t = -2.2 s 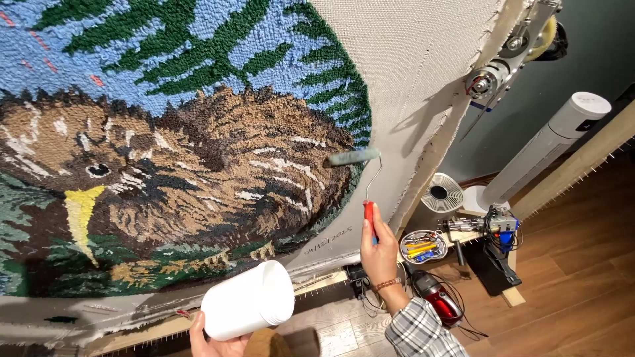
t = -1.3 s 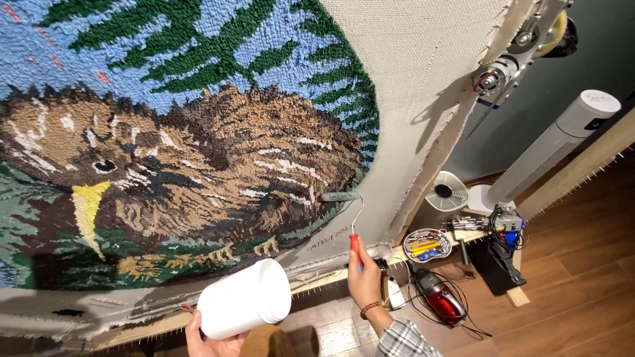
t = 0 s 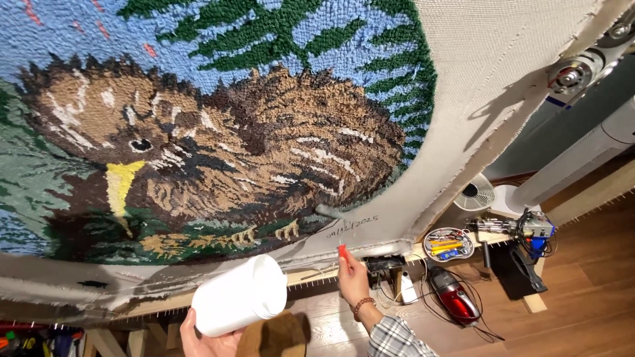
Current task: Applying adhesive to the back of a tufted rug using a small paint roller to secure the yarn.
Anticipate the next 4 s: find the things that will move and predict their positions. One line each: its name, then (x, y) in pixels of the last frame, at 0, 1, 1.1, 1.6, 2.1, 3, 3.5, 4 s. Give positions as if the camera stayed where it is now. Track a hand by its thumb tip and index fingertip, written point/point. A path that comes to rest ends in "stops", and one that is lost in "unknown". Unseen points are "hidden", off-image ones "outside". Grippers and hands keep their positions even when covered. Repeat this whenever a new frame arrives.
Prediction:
small paint roller with red handle: (342, 250) (411, 211) (417, 206) (408, 193) (401, 197) (375, 273) (337, 290) (339, 292)
white plastic adhesive jar: (239, 296) (258, 290) (262, 289) (273, 283) (268, 280) (267, 245) (279, 238) (278, 235)
left hand: (188, 306)/(209, 297) (209, 296)/(226, 289) (213, 293)/(224, 285) (226, 287)/(238, 283) (221, 284)/(233, 282) (218, 247)/(241, 228) (228, 246)/(249, 218) (228, 253)/(248, 219)
right hand: (341, 260)/(343, 248) (404, 227)/(416, 207) (412, 223)/(424, 203) (403, 211)/(414, 189) (395, 212)/(407, 191) (375, 296)/(379, 265) (344, 323)/(344, 285) (345, 326)/(346, 287)

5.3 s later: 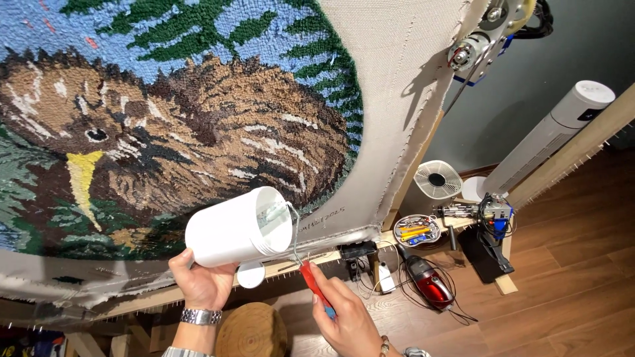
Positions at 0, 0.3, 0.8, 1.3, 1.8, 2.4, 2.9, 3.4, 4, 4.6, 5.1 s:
small paint roller with red handle: (306, 270) (308, 277) (328, 265) (329, 255) (321, 250) (306, 263) (313, 261) (331, 245) (335, 229) (324, 226) (331, 236)
white plastic adhesive jar: (239, 228) (238, 225) (240, 224) (241, 226) (237, 219) (235, 215) (246, 191) (271, 179) (247, 182) (242, 181) (233, 177)
left hand: (189, 250)/(211, 216) (188, 249)/(212, 217) (191, 249)/(213, 219) (192, 250)/(214, 223) (188, 240)/(214, 219) (180, 226)/(212, 202) (187, 168)/(223, 153) (216, 154)/(239, 136) (188, 155)/(215, 141) (184, 158)/(209, 144) (173, 158)/(198, 144)
right hand: (315, 300)/(312, 262) (319, 307)/(317, 268) (338, 292)/(334, 258) (343, 272)/(325, 249) (343, 267)/(334, 272) (313, 299)/(315, 260) (321, 296)/(322, 259) (340, 280)/(340, 242) (353, 261)/(343, 229) (342, 260)/(330, 224) (348, 268)/(340, 236)

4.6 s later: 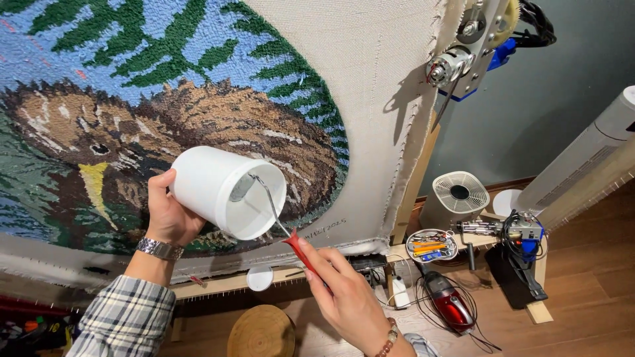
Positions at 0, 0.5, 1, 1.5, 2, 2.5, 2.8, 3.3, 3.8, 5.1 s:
small paint roller with red handle: (295, 241) (305, 251) (318, 255) (303, 258) (292, 262) (291, 260) (291, 259) (289, 260) (291, 264) (310, 242)
white plastic adhesive jar: (228, 191) (220, 187) (215, 183) (226, 189) (229, 183) (232, 182) (239, 187) (235, 186) (228, 188) (239, 202)
left hand: (171, 170)/(200, 157) (161, 170)/(191, 156) (154, 169)/(183, 152) (165, 180)/(194, 159) (167, 184)/(196, 161) (173, 184)/(201, 162) (183, 186)/(210, 166) (180, 190)/(204, 170) (173, 197)/(199, 176) (191, 218)/(213, 198)
right hand: (310, 275)/(301, 239) (319, 285)/(314, 251) (325, 289)/(326, 256) (308, 289)/(311, 258) (295, 293)/(299, 263) (295, 291)/(300, 260) (294, 290)/(299, 260) (293, 289)/(297, 259) (297, 294)/(300, 263) (325, 265)/(311, 241)

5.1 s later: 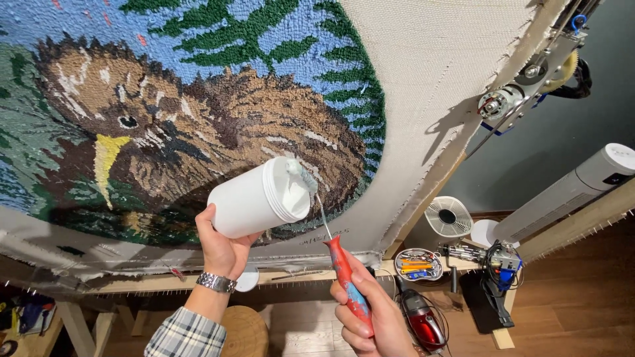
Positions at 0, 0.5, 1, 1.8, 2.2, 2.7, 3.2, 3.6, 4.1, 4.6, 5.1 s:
small paint roller with red handle: (335, 248) (344, 245) (376, 187) (345, 187) (315, 173) (330, 182) (337, 187) (337, 167) (335, 167) (332, 147) (310, 149)
white plastic adhesive jar: (259, 197) (264, 200) (264, 205) (223, 221) (177, 231) (175, 228) (181, 228) (183, 228) (187, 229) stops
left hand: (211, 207)/(231, 189) (217, 209)/(237, 193) (216, 213)/(237, 197) (169, 231)/(194, 211) (116, 245)/(142, 225) (114, 238)/(140, 222) (122, 236)/(147, 220) (123, 236)/(147, 222) (127, 236)/(149, 228) (129, 235)/(154, 225) (129, 242)/(155, 229)
right hand: (352, 273)/(335, 247) (376, 266)/(372, 285) (372, 217)/(363, 218) (326, 203)/(322, 203) (296, 181)/(295, 187) (315, 186)/(309, 191) (321, 192)/(312, 198) (322, 170)/(314, 178) (315, 177)/(310, 181) (312, 158)/(308, 164) (289, 170)/(291, 173)

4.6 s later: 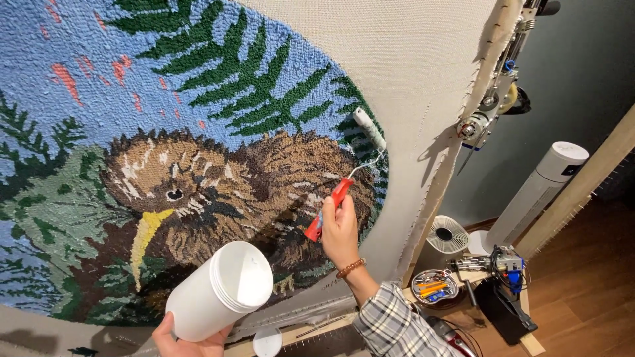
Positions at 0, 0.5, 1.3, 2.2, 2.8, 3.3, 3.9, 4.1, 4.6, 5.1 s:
small paint roller with red handle: (343, 186) (324, 192) (366, 215) (392, 271) (401, 259) (391, 261) (392, 263) (402, 266) (381, 277) (369, 283)
white plastic adhesive jar: (219, 292) (219, 297) (218, 296) (219, 301) (238, 301) (254, 297) (262, 295) (268, 292) (267, 292) (271, 289)
left hand: (165, 310)/(182, 297) (166, 318)/(183, 301) (164, 314)/(181, 310) (168, 322)/(185, 300) (189, 321)/(206, 295) (206, 315)/(226, 289) (217, 310)/(234, 287) (223, 306)/(240, 283) (223, 305)/(239, 282) (228, 300)/(241, 280)
right hand: (328, 200)/(324, 206) (310, 213)/(310, 217) (356, 234)/(352, 236) (393, 284)/(394, 276) (407, 270)/(403, 265) (395, 270)/(397, 272) (396, 274)/(400, 280) (405, 277)/(408, 279) (381, 285)/(382, 282) (369, 290)/(363, 300)

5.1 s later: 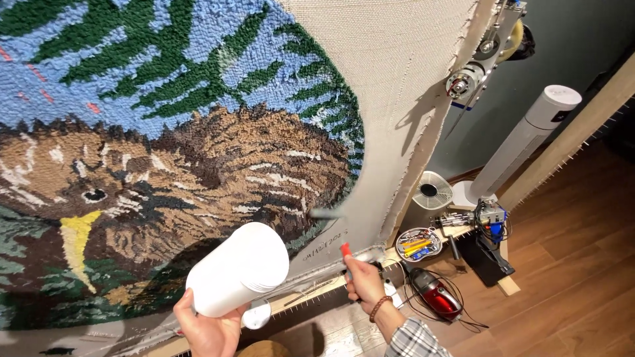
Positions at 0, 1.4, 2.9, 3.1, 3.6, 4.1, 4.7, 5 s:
small paint roller with red handle: (345, 249) (343, 253) (330, 256) (335, 250) (356, 226) (359, 176) (345, 204) (342, 187)
white plastic adhesive jar: (237, 270) (220, 280) (218, 285) (218, 284) (230, 278) (228, 273) (239, 269) (221, 274)
left hand: (187, 290)/(204, 263) (168, 302)/(185, 276) (166, 309)/(187, 279) (164, 308)/(184, 280) (178, 297)/(195, 273) (178, 294)/(193, 271) (188, 286)/(200, 268) (168, 293)/(178, 277)
right hand: (346, 257)/(340, 266) (345, 260)/(342, 276) (330, 263)/(324, 269) (336, 256)/(336, 276) (355, 239)/(355, 228) (356, 191)/(359, 178) (342, 215)/(330, 224) (338, 195)/(321, 209)

